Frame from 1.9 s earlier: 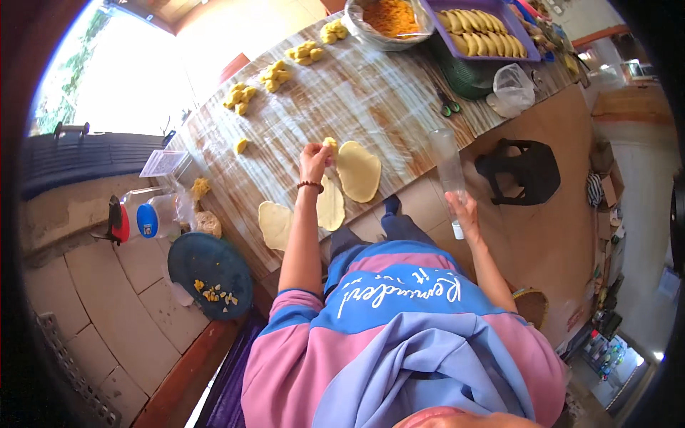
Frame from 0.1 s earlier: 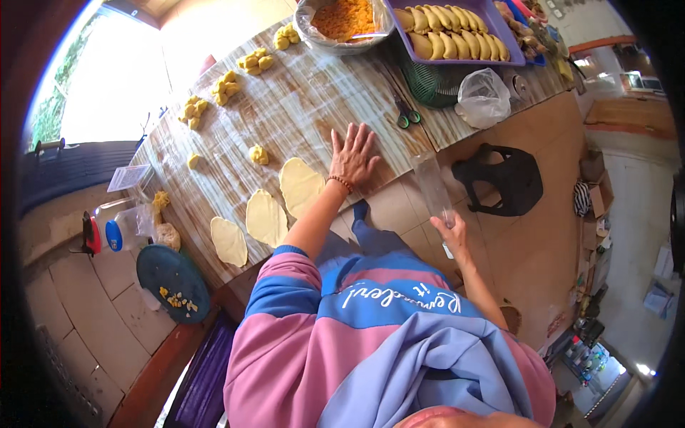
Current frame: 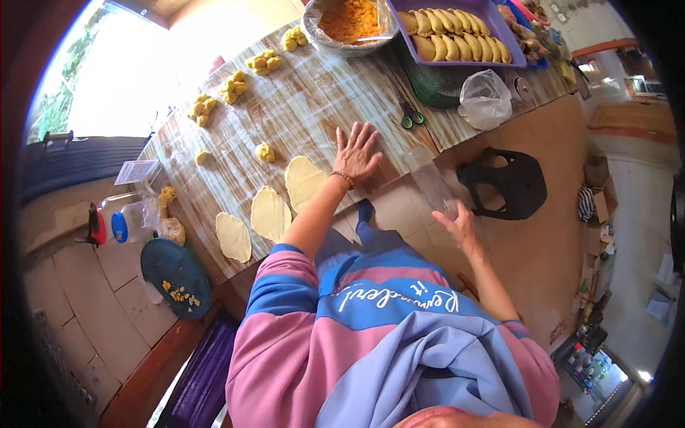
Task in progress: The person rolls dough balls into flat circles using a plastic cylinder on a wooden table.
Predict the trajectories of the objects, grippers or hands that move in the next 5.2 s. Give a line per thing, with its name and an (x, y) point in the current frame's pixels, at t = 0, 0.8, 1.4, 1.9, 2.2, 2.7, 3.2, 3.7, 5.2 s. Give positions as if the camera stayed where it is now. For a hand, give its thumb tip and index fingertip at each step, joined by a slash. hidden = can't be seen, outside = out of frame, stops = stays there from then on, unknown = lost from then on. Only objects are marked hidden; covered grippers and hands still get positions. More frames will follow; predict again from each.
clear bottle with white cap: (432, 186) (373, 173) (373, 173) (343, 141) (371, 153) (343, 182) (374, 158) (352, 180) (397, 161)
left hand: (381, 152)/(374, 128) (341, 183)/(332, 170) (346, 189)/(338, 178) (312, 114)/(305, 119) (345, 110)/(336, 118) (338, 155)/(339, 144) (380, 125)/(372, 120) (335, 155)/(330, 152) (277, 148)/(259, 133)
right hand: (435, 210)/(447, 205) (381, 188)/(382, 157) (381, 188)/(389, 159) (359, 137)/(376, 124) (378, 181)/(393, 160) (350, 200)/(367, 175) (370, 177)/(392, 166) (363, 201)/(378, 173) (393, 182)/(407, 177)

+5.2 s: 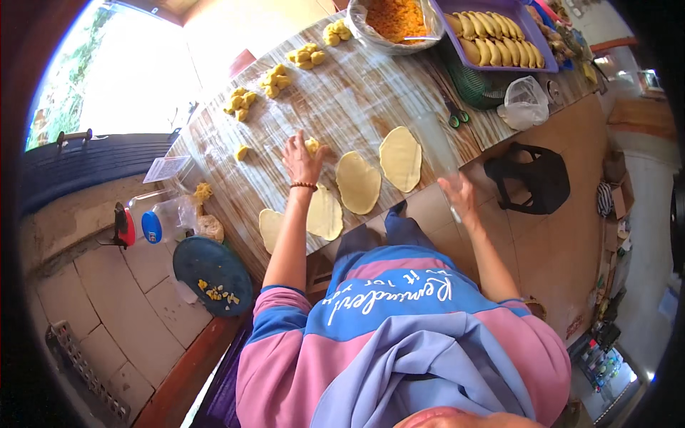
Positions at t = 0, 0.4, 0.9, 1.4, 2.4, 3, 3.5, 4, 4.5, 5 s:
clear bottle with white cap: (441, 158) (450, 182) (503, 159) (495, 166) (490, 170) (490, 163) (448, 141) (447, 133) (455, 154) (437, 119)
yellow dough piece: (311, 146) (320, 147) hidden hidden hidden hidden (437, 143) stops
green-handled scissors: (455, 112) (455, 112) (455, 112) (455, 109) (441, 84) stops
left hand: (320, 144)/(301, 129) (330, 144)/(317, 135) (442, 135)/(429, 132) (451, 119)/(441, 100) (451, 134)/(445, 114) (456, 134)/(455, 115) (422, 139)/(410, 140) (421, 122)/(412, 116) (434, 164)/(427, 150) (417, 103)/(408, 92)
right hand: (439, 179)/(449, 173) (449, 199)/(447, 209) (501, 173)/(498, 180) (496, 185)/(496, 188) (495, 192)/(497, 189) (500, 187)/(506, 179) (454, 154)/(453, 125) (453, 143)/(455, 113) (460, 168)/(464, 140) (447, 124)/(454, 112)

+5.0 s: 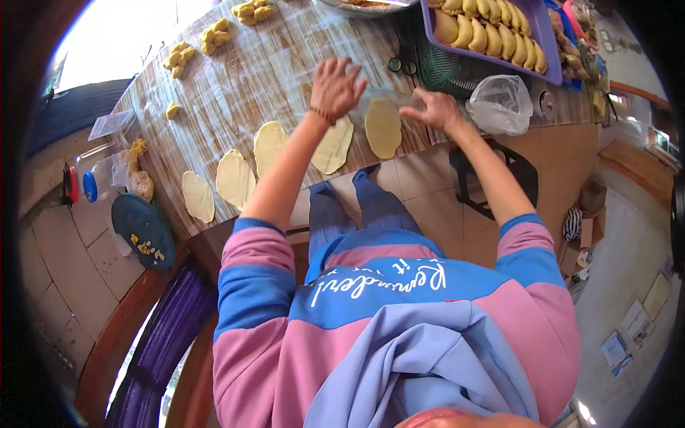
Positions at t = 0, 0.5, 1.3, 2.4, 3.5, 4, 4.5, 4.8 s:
clear bottle with white cap: (390, 100) (404, 141) (400, 140) (376, 169) (394, 141) (315, 135) (254, 165) (247, 155)
yellow dough piece: (172, 111) (172, 111) (172, 111) (172, 111) (172, 111) (184, 105) (177, 138) (176, 132)
left hand: (367, 77)/(361, 63) (422, 99)/(417, 96) (418, 110)/(417, 100) (355, 160)/(355, 139) (286, 122)/(285, 119) (196, 102)/(187, 93) (188, 127)/(193, 124) (189, 124)/(190, 120)
right hand: (400, 108)/(416, 96) (386, 171)/(407, 158) (390, 151)/(423, 142) (385, 179)/(403, 157) (409, 159)/(411, 166) (327, 161)/(330, 175) (265, 185)/(272, 200) (256, 174)/(268, 186)

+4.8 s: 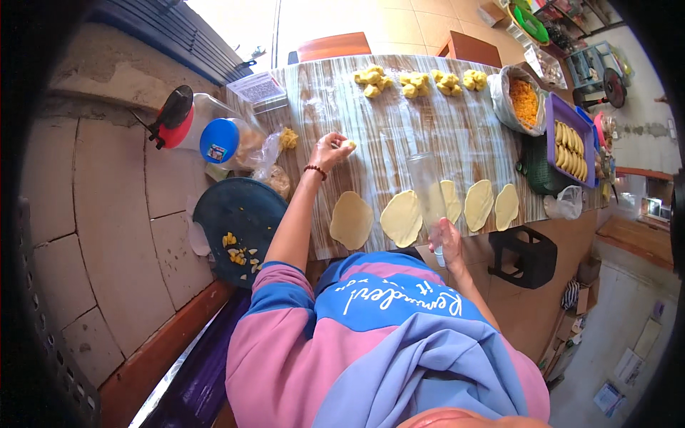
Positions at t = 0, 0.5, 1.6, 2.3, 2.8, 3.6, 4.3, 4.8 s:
clear bottle with white cap: (429, 199) (427, 195) (425, 185) (411, 196) (422, 193) (417, 196) (404, 186) (358, 167)
yellow dough piece: (348, 146) (349, 159) (324, 150) (342, 163) (353, 172) (348, 161) stops
left hand: (350, 145)/(345, 141) (348, 149)/(345, 145) (312, 121)/(334, 130) (345, 141)/(348, 148) (352, 169)/(352, 157) (341, 147)/(334, 131) (362, 146)/(354, 128) (338, 162)/(329, 162)
right hand: (445, 217)/(435, 229) (444, 210)/(437, 226) (440, 199)/(432, 215) (428, 214)/(424, 226) (437, 213)/(432, 227) (433, 214)/(433, 229) (424, 203)/(432, 213) (369, 174)/(372, 148)

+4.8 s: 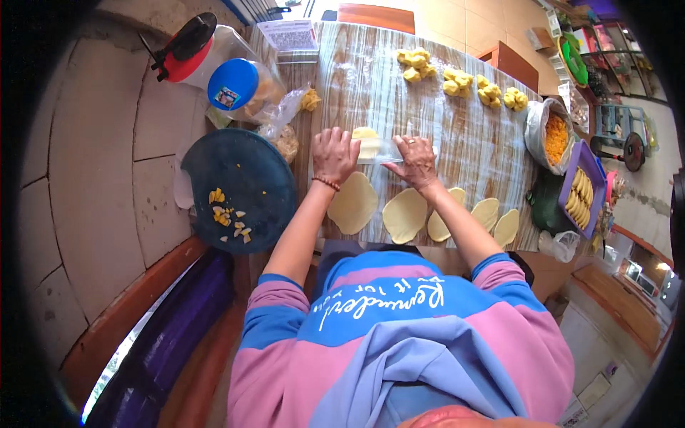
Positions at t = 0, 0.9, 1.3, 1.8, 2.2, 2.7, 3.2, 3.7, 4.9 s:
clear bottle with white cap: (377, 151) (384, 156) (379, 128) (388, 152) (361, 152) (382, 149) (364, 162) (368, 173) (383, 163)
left hand: (358, 141)/(348, 138) (364, 157)/(357, 138) (359, 116)/(353, 100) (402, 104)/(386, 107) (373, 118)/(365, 117) (401, 117)/(396, 107) (365, 132)/(352, 128) (349, 163)/(340, 154) (369, 119)/(365, 116)
right hand: (385, 161)/(397, 136) (393, 167)/(403, 142) (389, 137)/(400, 115) (375, 183)/(383, 170) (355, 176)/(377, 151) (375, 169)/(400, 147) (366, 180)/(384, 156) (374, 182)/(384, 156) (387, 182)/(402, 160)

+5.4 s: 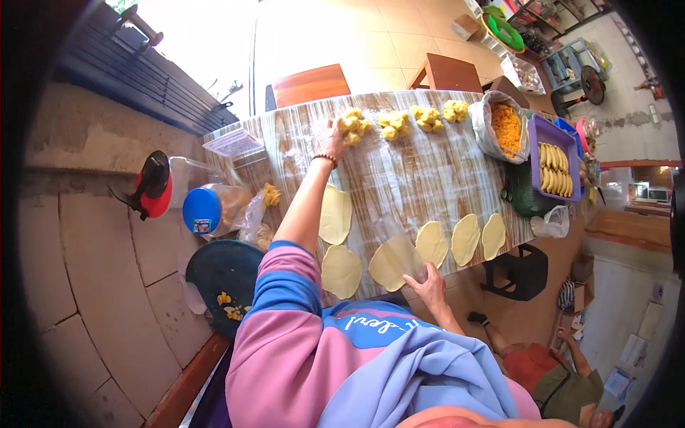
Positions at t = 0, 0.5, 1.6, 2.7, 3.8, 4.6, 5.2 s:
clear bottle with white cap: (404, 250) (428, 219) (385, 188) (386, 213) (384, 209) (378, 212) (367, 231)
yellow dough piece: hidden (368, 191) (370, 200) (369, 201) (371, 209) (371, 210) (371, 204)
left hand: (342, 132)/(341, 116) (367, 196)/(367, 182) (359, 174)/(347, 176) (360, 220)/(353, 210) (396, 175)/(385, 176) (388, 185)/(381, 179) (364, 205)/(359, 200)
right hand: (405, 274)/(422, 263) (433, 244)/(446, 233) (394, 200)/(399, 173) (393, 223)/(397, 195) (370, 233)/(394, 213) (376, 232)/(394, 207) (368, 246)/(382, 219)

